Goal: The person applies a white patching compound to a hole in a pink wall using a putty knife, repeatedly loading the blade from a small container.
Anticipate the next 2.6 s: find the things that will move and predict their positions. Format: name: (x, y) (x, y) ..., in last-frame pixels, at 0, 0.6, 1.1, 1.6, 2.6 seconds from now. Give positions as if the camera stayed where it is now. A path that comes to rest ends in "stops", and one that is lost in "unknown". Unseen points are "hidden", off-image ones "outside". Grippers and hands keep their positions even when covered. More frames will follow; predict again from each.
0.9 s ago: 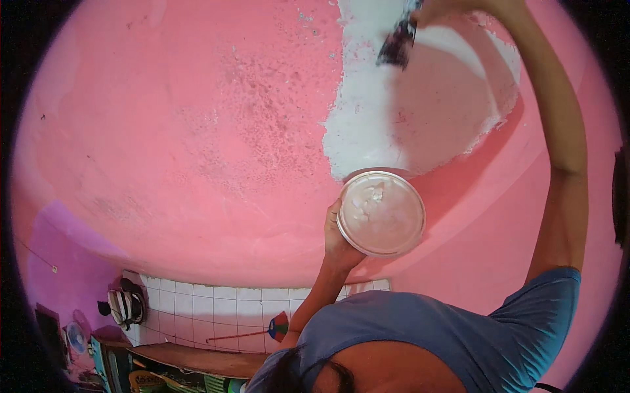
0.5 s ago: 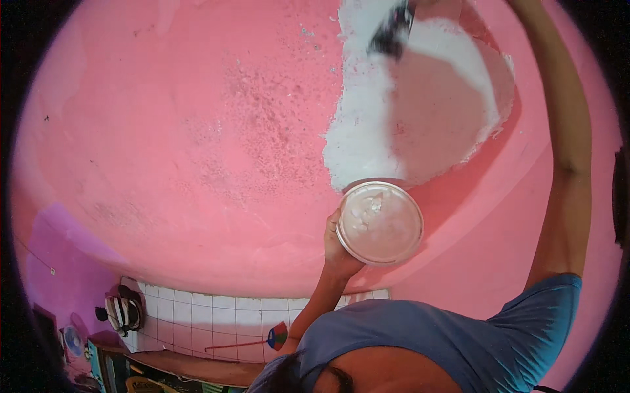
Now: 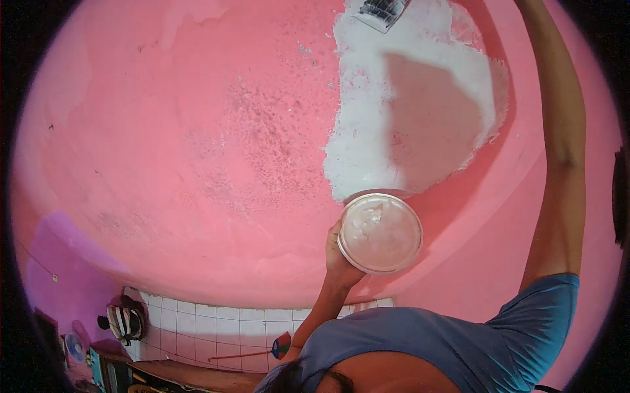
metal putty knife: (382, 11) outside outside outside (387, 11)

